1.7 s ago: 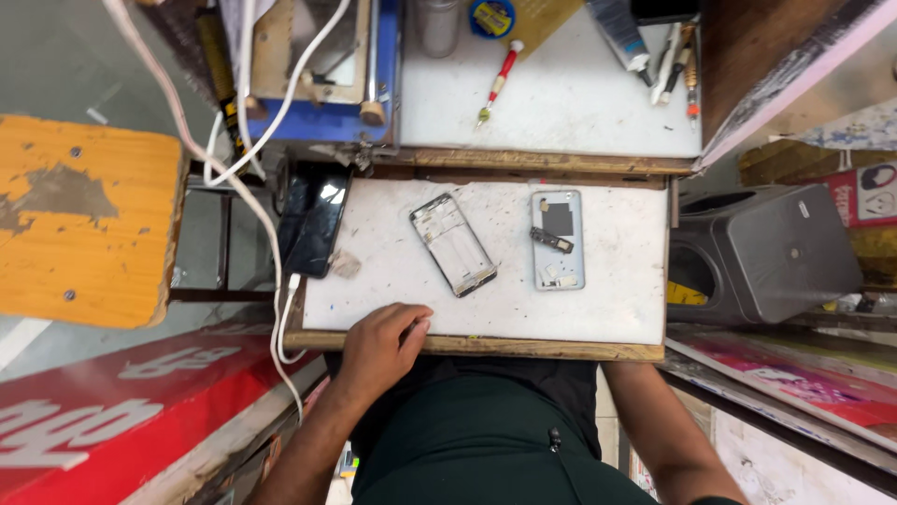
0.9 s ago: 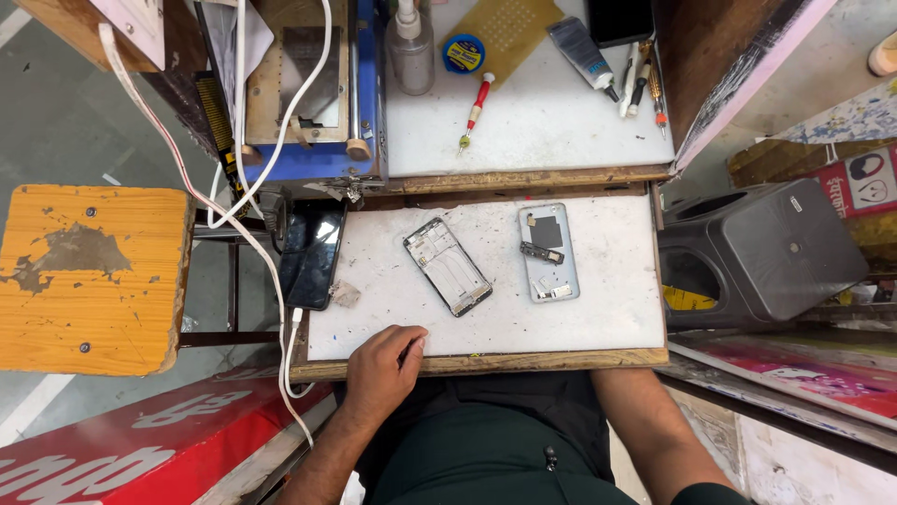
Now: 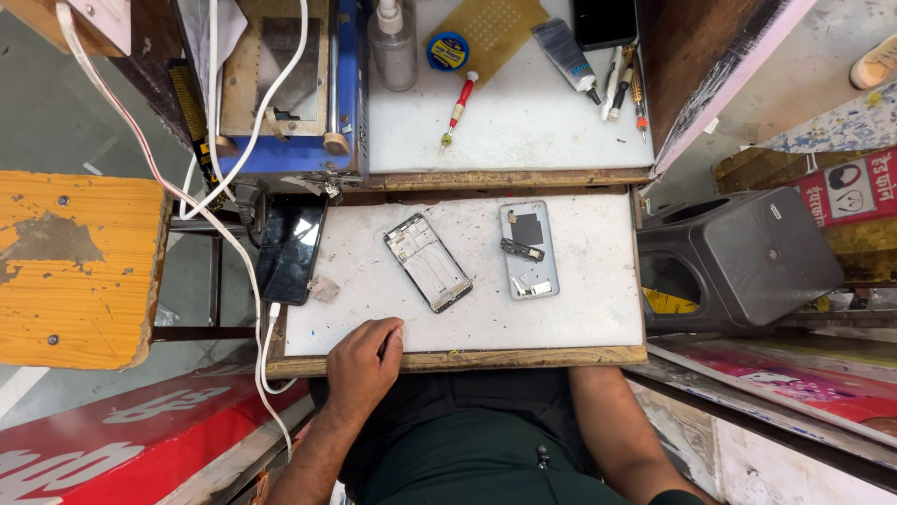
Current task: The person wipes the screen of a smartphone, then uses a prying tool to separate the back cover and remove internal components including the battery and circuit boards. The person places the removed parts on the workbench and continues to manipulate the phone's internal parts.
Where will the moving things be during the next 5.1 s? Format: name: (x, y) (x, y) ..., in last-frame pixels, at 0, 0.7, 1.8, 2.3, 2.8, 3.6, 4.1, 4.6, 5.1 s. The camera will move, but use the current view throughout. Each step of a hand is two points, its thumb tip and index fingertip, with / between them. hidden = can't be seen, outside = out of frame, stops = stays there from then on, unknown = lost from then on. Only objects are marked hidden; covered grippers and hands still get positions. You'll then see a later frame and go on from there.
phone mid-frame chassis: (428, 262) (428, 262) (450, 254) (451, 251) (444, 288) (447, 274) (417, 254) (411, 265) (410, 265)
left hand: (397, 331)/(396, 320) (398, 331)/(397, 322) (430, 304)/(432, 283) (457, 302)/(444, 254) (383, 331)/(423, 293) (393, 298)/(436, 261) (375, 290)/(404, 247) (362, 275)/(413, 238) (364, 283)/(406, 241)
right hand: (551, 242)/(561, 220) (552, 253)/(562, 232) (545, 304)/(553, 281) (557, 390)/(537, 371) (492, 268)/(491, 227) (504, 254)/(505, 213) (461, 317)/(453, 324) (454, 320)/(447, 324) (464, 302)/(447, 317)

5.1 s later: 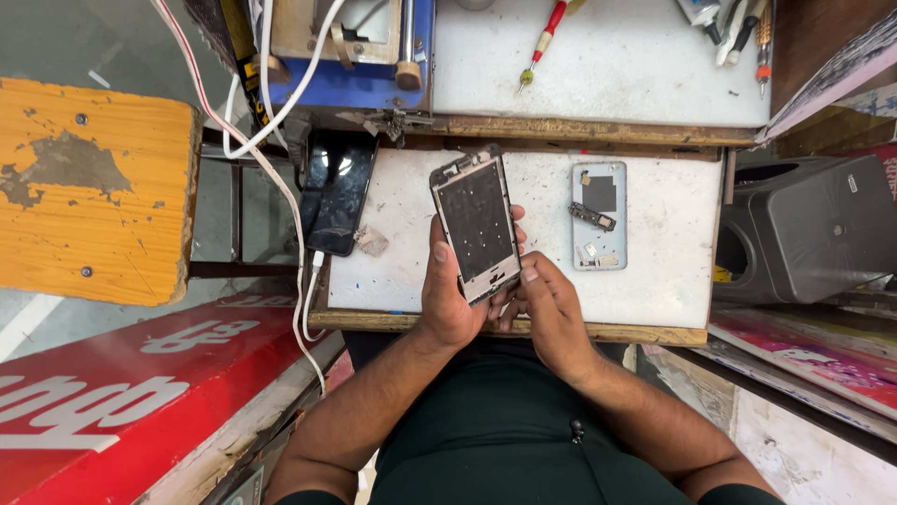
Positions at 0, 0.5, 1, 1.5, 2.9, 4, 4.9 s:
phone mid-frame chassis: (476, 226) (487, 238) (503, 226) (464, 221) (489, 240) (470, 244) (647, 59)
black phone display panel with flex cable: (356, 17) (356, 17) (356, 17) (356, 17) (356, 17) outside (491, 244)
left hand: (435, 247)/(476, 199) (463, 280)/(491, 215) (481, 284)/(495, 221) (439, 248)/(466, 204) (487, 272)/(474, 227) (351, 36)/(348, 31) (403, 216)/(395, 193)
right hand: (528, 269)/(506, 283) (532, 265)/(512, 275) (508, 260)/(502, 261) (509, 263)/(509, 259) (542, 222)/(538, 212) (483, 274)/(448, 229) (497, 266)/(491, 234)

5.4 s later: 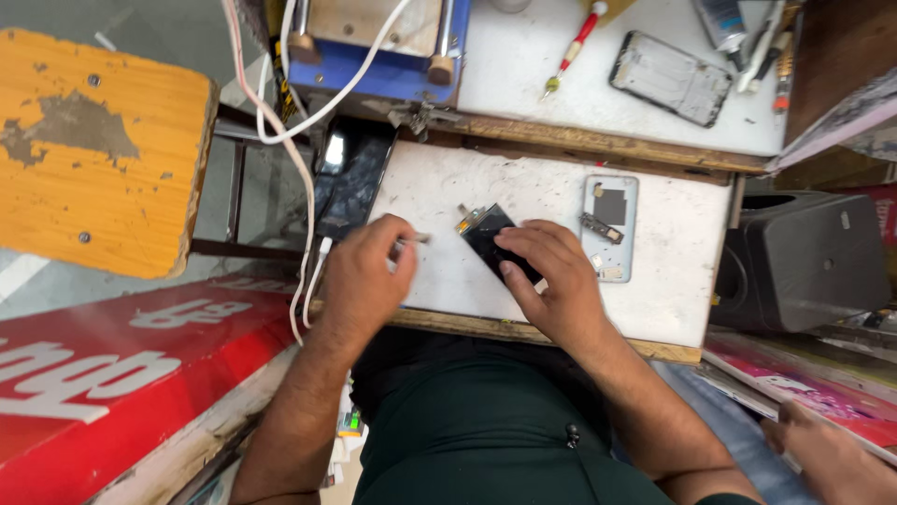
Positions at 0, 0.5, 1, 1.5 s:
small grey wiping cloth: (409, 243) outside outside outside
left hand: (413, 240)/(414, 223) outside outside outside
right hand: (505, 264)/(501, 238) outside outside outside

